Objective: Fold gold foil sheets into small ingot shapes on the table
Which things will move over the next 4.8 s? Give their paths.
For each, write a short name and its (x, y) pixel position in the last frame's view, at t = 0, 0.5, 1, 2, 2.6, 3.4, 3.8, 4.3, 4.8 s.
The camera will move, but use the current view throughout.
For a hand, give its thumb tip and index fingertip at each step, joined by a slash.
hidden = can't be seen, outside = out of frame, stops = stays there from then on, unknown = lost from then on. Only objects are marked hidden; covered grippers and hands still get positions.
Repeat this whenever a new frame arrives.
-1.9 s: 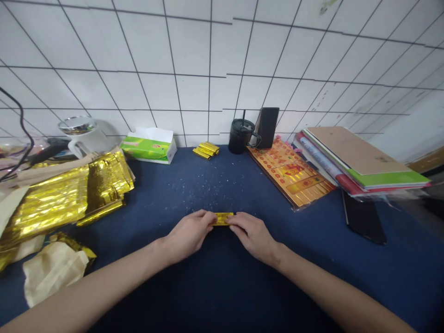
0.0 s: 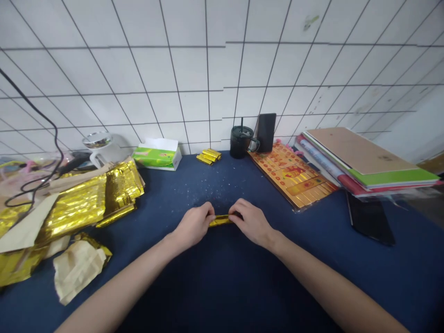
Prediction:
folded gold foil sheet: (221, 220) (233, 224) (233, 245) (237, 228) (234, 230) (226, 224) (229, 229) (222, 230) (223, 230)
left hand: (210, 215)/(212, 218) (215, 221)/(214, 228) (223, 235)/(235, 254) (219, 226)/(229, 231) (225, 233)/(229, 231) (208, 220)/(218, 224) (218, 223)/(223, 226) (233, 239)/(228, 239) (226, 230)/(223, 231)
right hand: (231, 215)/(229, 217) (255, 219)/(247, 218) (252, 224)/(248, 229) (258, 220)/(251, 223) (257, 225)/(249, 228) (241, 226)/(234, 216) (241, 227)/(235, 233) (241, 234)/(236, 240) (239, 233)/(235, 236)

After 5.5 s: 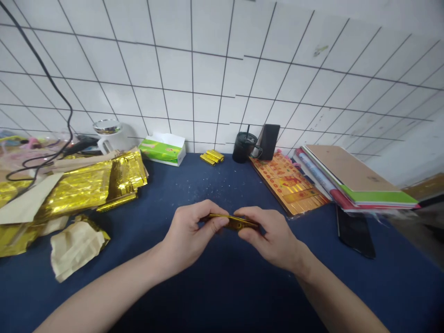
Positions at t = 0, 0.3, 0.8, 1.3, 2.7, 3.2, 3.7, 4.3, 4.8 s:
folded gold foil sheet: (233, 221) (230, 220) (219, 215) stops
left hand: (225, 218)/(228, 222) (222, 210)/(224, 216) (219, 205)/(216, 209) (216, 204)/(215, 206) (218, 204)/(218, 203) (218, 204)/(218, 203) (218, 201)/(219, 201) (217, 235)/(221, 209) (219, 228)/(220, 205)
right hand: (239, 232)/(235, 222) (245, 220)/(241, 228) (228, 219)/(228, 228) (225, 220)/(226, 226) (222, 222)/(227, 227) (222, 225)/(218, 214) (211, 249)/(212, 219) (211, 252)/(212, 219) (212, 247)/(213, 220)

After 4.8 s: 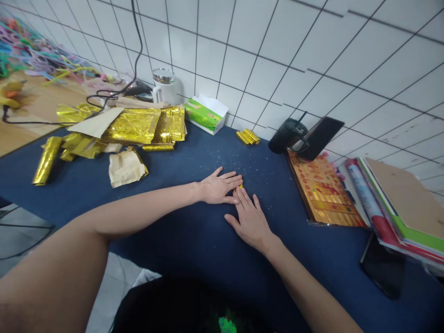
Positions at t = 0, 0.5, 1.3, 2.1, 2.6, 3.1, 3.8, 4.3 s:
folded gold foil sheet: (240, 188) (236, 192) (245, 187) (241, 188) (237, 206) (231, 195) (234, 196) (239, 190)
left hand: (238, 201)/(244, 182) (235, 208)/(244, 182) (235, 183)/(236, 185) (236, 175)/(234, 183) (239, 189)/(237, 192) (235, 180)/(231, 183) (238, 180)/(233, 184) (241, 178)/(233, 181)
right hand: (227, 213)/(233, 193) (240, 202)/(232, 193) (257, 185)/(252, 185) (244, 190)/(241, 203) (236, 196)/(234, 213) (235, 199)/(235, 216) (228, 206)/(230, 218) (232, 200)/(231, 214)

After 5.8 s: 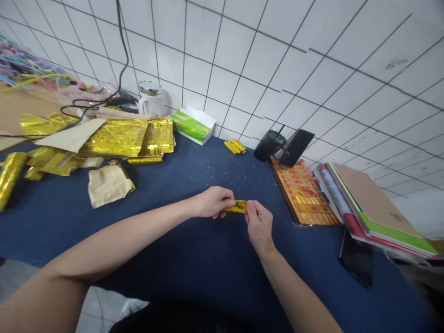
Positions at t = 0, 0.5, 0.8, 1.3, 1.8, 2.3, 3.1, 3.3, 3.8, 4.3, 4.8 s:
folded gold foil sheet: (237, 206) (239, 202) (222, 222) (236, 200) (234, 211) (231, 200) (235, 198) (232, 205) (231, 214) (231, 208) (237, 219)
left hand: (235, 202)/(230, 209) (235, 190)/(229, 201) (241, 216)/(232, 218) (229, 193)/(227, 199) (228, 195)/(227, 201) (228, 185)/(226, 193) (228, 188)/(224, 191) (231, 195)/(228, 195) (232, 203)/(227, 207) (231, 197)/(226, 203) (233, 201)/(229, 208)
right hand: (250, 201)/(250, 217) (255, 200)/(253, 216) (238, 207)/(243, 222) (251, 199)/(251, 214) (236, 205)/(238, 219) (238, 203)/(241, 218) (241, 203)/(245, 217) (239, 206)/(245, 219) (233, 210)/(235, 219) (237, 207)/(236, 217) (238, 209)/(232, 215)

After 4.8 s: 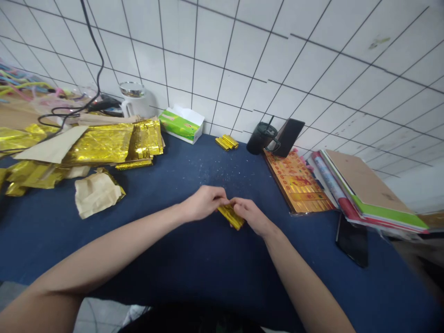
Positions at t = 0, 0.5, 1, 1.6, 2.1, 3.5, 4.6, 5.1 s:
folded gold foil sheet: (230, 215) (228, 203) (224, 198) (221, 214) (228, 197) (224, 187) (225, 191) (225, 191)
left hand: (225, 198)/(222, 204) (224, 191)/(220, 198) (220, 186)/(216, 193) (224, 203)/(218, 209) (222, 191)/(218, 195) (215, 188)/(219, 184) (213, 195)/(216, 197) (214, 190)/(215, 192)
right hand: (230, 205)/(226, 211) (229, 212)/(231, 224) (233, 202)/(234, 215) (227, 209)/(231, 221) (235, 200)/(238, 212) (232, 194)/(229, 196) (232, 202)/(227, 200) (234, 197)/(231, 198)

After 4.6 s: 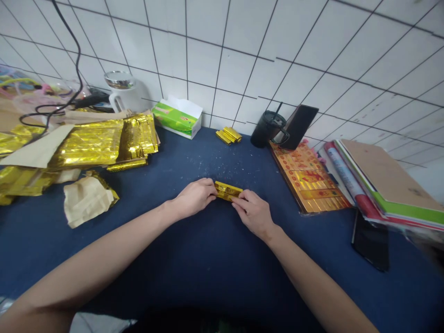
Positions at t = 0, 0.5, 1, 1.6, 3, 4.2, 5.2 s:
left hand: (215, 196)/(217, 198) (215, 190)/(217, 193) (214, 188)/(212, 191) (215, 189)/(210, 191) (223, 212)/(227, 199) (223, 214)/(227, 195) (222, 206)/(227, 196)
right hand: (235, 203)/(229, 201) (238, 198)/(234, 199) (238, 194)/(235, 195) (237, 195)/(235, 197) (234, 203)/(231, 203) (232, 218)/(232, 206) (242, 209)/(234, 205)

